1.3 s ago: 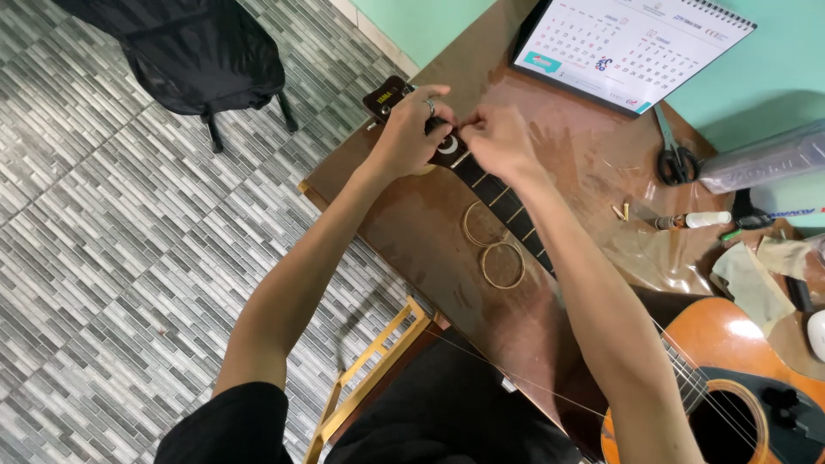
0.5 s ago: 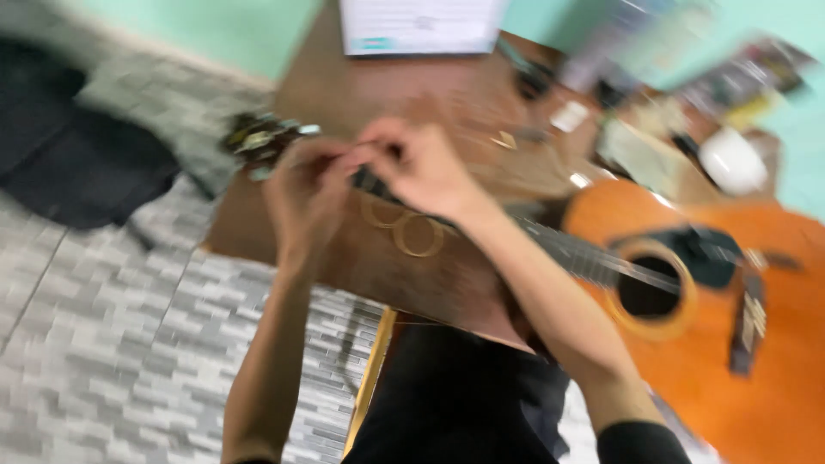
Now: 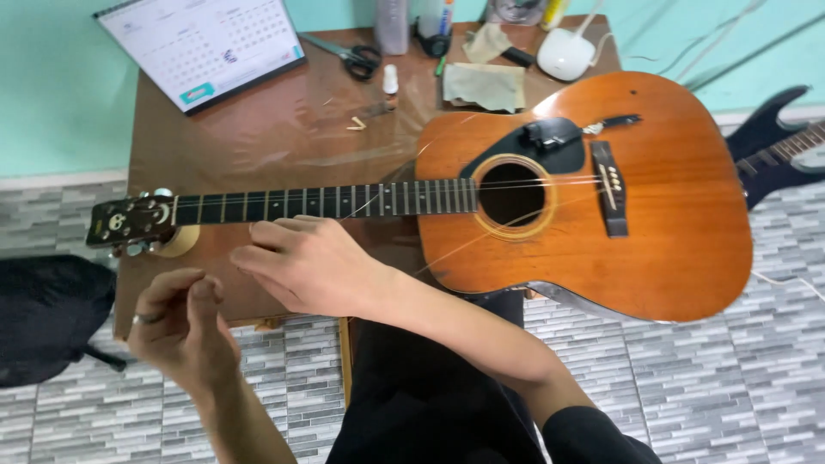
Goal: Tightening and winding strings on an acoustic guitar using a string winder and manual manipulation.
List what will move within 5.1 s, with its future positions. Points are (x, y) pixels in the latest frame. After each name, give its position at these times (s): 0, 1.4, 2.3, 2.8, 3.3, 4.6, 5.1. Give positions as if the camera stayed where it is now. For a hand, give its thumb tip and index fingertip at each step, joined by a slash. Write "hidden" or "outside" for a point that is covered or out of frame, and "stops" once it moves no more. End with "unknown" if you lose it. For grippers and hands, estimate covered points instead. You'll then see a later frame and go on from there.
thin metal guitar string: (391, 183) (372, 277) (405, 266) (401, 256) (404, 248) (386, 261) (392, 256)
left hand: (201, 276)/(196, 278) (377, 404)/(358, 373) (410, 383)/(401, 373) (399, 382)/(388, 366) (396, 378)/(389, 357) (401, 389)/(385, 390) (396, 380)/(390, 383)
right hand: (249, 259)/(247, 264) (412, 361)/(415, 356) (425, 373)/(426, 363) (413, 363)/(409, 351) (402, 369)/(401, 360) (415, 366)/(417, 365) (415, 366)/(418, 366)

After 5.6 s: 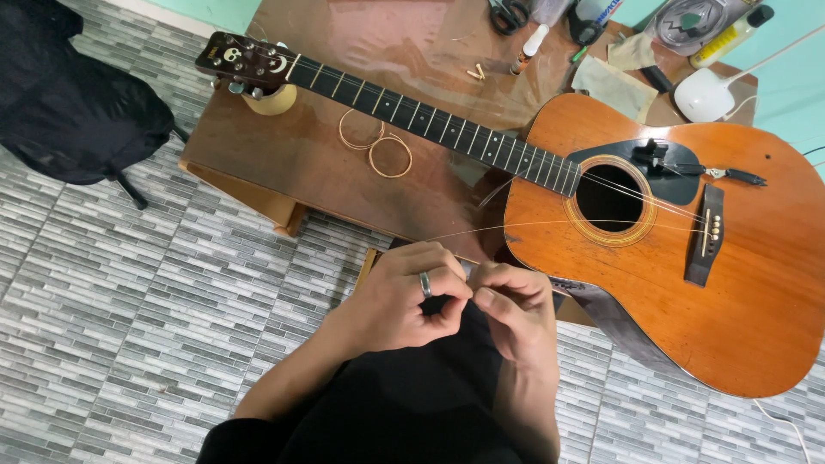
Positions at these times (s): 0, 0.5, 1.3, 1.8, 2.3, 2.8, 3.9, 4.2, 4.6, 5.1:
thin metal guitar string: (518, 174) (521, 169) (525, 160) (529, 163) (534, 163) (539, 159) (531, 166) (527, 169) (522, 156) (537, 160)
left hand: (462, 289)/(465, 301) (454, 302)/(449, 309) (447, 293)/(444, 296) (462, 286)/(463, 291) (470, 275)/(476, 283) (483, 288)/(479, 288) (484, 307)/(483, 305) (481, 304)/(480, 305) (479, 289)/(481, 291) (487, 324)/(489, 296)
right hand: (473, 295)/(470, 296) (462, 307)/(466, 299) (460, 297)/(463, 292) (473, 292)/(478, 296) (479, 288)/(483, 285) (480, 293)/(486, 300) (492, 304)/(497, 314) (491, 314)/(499, 304) (482, 300)/(484, 302) (506, 307)/(508, 310)

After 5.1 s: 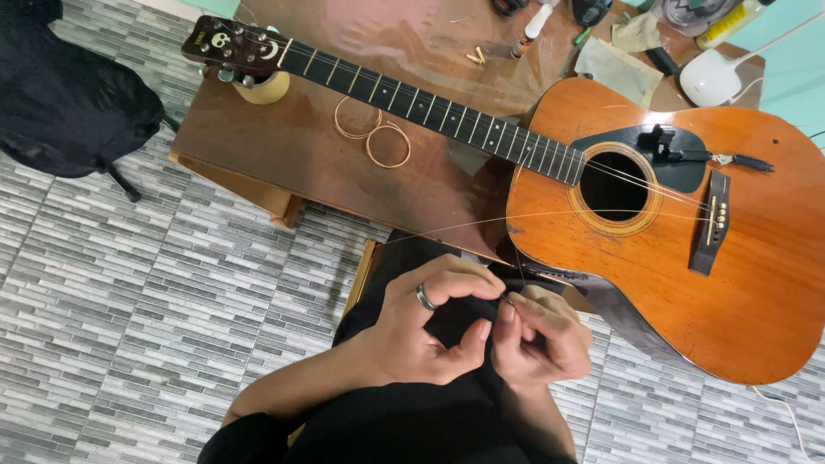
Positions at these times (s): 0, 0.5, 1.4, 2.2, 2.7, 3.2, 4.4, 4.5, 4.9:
thin metal guitar string: (541, 148) (535, 144) (530, 152) (524, 146) (525, 153) (524, 152) (528, 160) stops
left hand: (491, 323)/(492, 293) (493, 290)/(494, 286) (465, 284)/(474, 282) (483, 286)/(480, 295) (474, 297)/(473, 305) (486, 297)/(482, 296) (482, 307)/(483, 309) stops
right hand: (509, 302)/(511, 304) (501, 299)/(513, 296) (488, 283)/(488, 285) (496, 302)/(504, 300) (501, 297)/(499, 308) (502, 308)/(503, 305) stops

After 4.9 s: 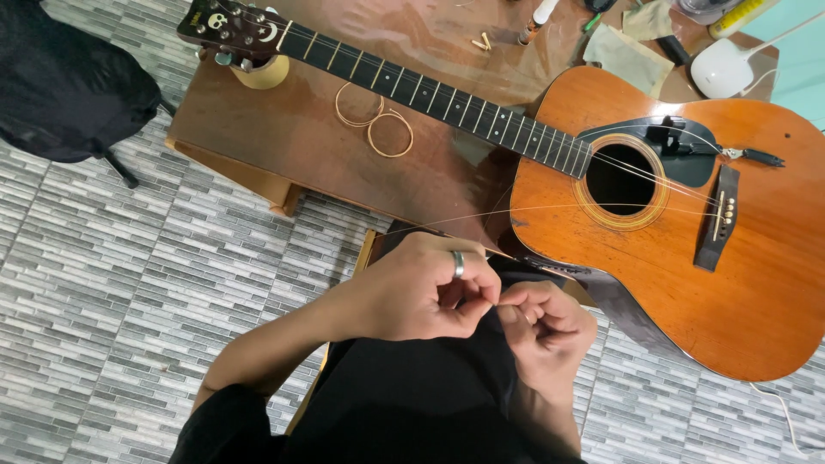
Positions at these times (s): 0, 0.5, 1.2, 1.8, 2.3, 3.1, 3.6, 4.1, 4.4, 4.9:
thin metal guitar string: (541, 152) (540, 153) (543, 138) (613, 200) (542, 219) (477, 199) (515, 173) (491, 188) (504, 178) (516, 170)
black string winder: (717, 150) (717, 150) (717, 150) (717, 150) (717, 150) (717, 150) (703, 157) (705, 153) (728, 136) outside
left hand: (482, 307)/(487, 309) (504, 288)/(504, 287) (484, 271)/(475, 285) (240, 198)/(252, 192) (280, 196)/(293, 132) (310, 198)/(318, 213) (323, 188)/(334, 190) (323, 201)/(332, 205) (328, 198)/(338, 201) (336, 165)/(346, 169)
right hand: (502, 300)/(502, 305) (522, 292)/(518, 289) (509, 279)/(507, 280) (488, 267)/(480, 251) (386, 259)/(379, 262) (591, 186)/(572, 184) (729, 163)/(732, 169) (741, 149)/(732, 151) (779, 124)/(749, 138) outside

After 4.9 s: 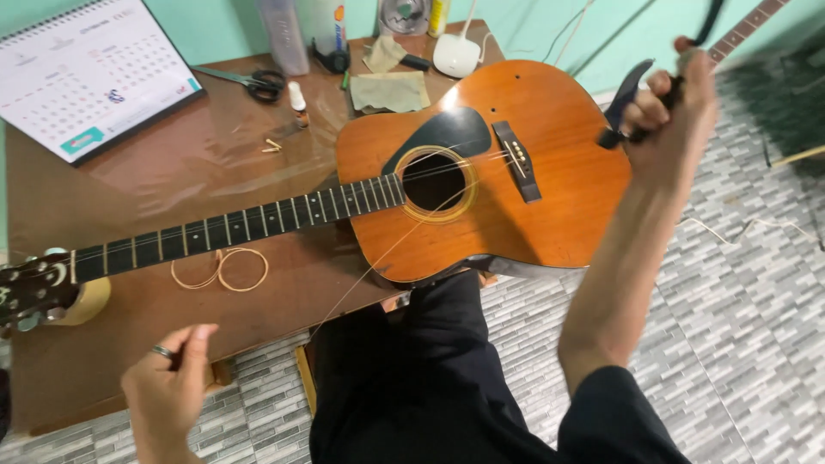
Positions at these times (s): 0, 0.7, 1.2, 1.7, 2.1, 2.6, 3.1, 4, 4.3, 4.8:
thin metal guitar string: (355, 226) (317, 210) (302, 203) (242, 183) (251, 153) (325, 117) (323, 114) (322, 134) (305, 148) (253, 175)
black string winder: (673, 88) (587, 165) (586, 154) (579, 133) (572, 123) (572, 119) (565, 122) (551, 129) (561, 118) (578, 106)
cream bridge pin: (508, 144) (508, 144) (508, 144) (508, 144) (508, 144) (508, 144) (508, 144) (505, 141) (447, 140) (356, 140)
left hand: (198, 334)/(212, 329) (177, 209)/(168, 223) (460, 153)/(468, 139) (505, 150)/(503, 151) (504, 141)/(505, 145) (504, 141)/(502, 144) (506, 141)/(502, 145) (490, 140)/(494, 141) (496, 144)/(496, 140) (511, 105)/(512, 111)
right hand: (699, 51)/(679, 46) (572, 168)/(561, 152) (568, 152)/(569, 150) (548, 146)/(546, 138) (536, 141)/(537, 137) (533, 146)/(539, 139) (529, 144)/(535, 139) (526, 151)/(525, 144) (527, 137)/(532, 131) (540, 125)/(552, 108)

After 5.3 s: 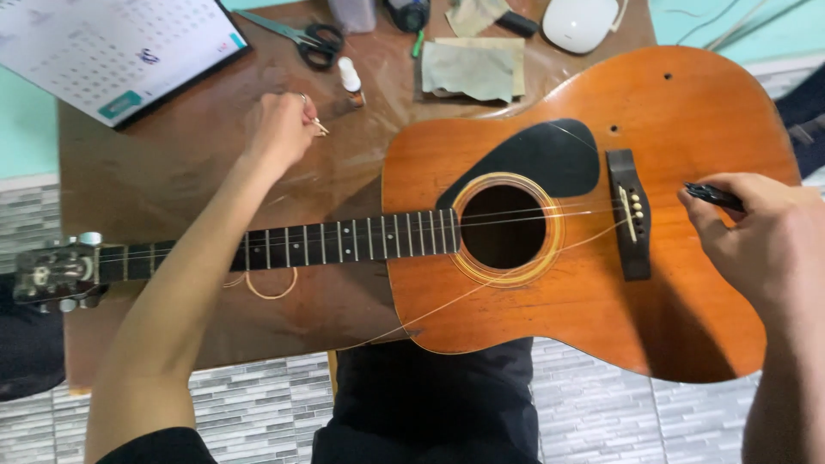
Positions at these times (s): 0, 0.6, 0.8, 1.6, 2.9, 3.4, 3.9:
thin metal guitar string: (342, 161) (342, 161) (342, 161) (281, 198) hidden (549, 264) (452, 351)
black string winder: (741, 205) (743, 207) (728, 204) (680, 207) (662, 289) stops
cream bridge pin: (314, 122) (333, 130) (340, 133) stops
left hand: (316, 125)/(314, 125) (392, 119)/(384, 118) (572, 179)/(612, 135) (645, 80)/(662, 64) unknown
right hand: (686, 193)/(699, 190) (689, 193)/(708, 192) (678, 177)/(699, 158) (667, 179)/(670, 165) unknown

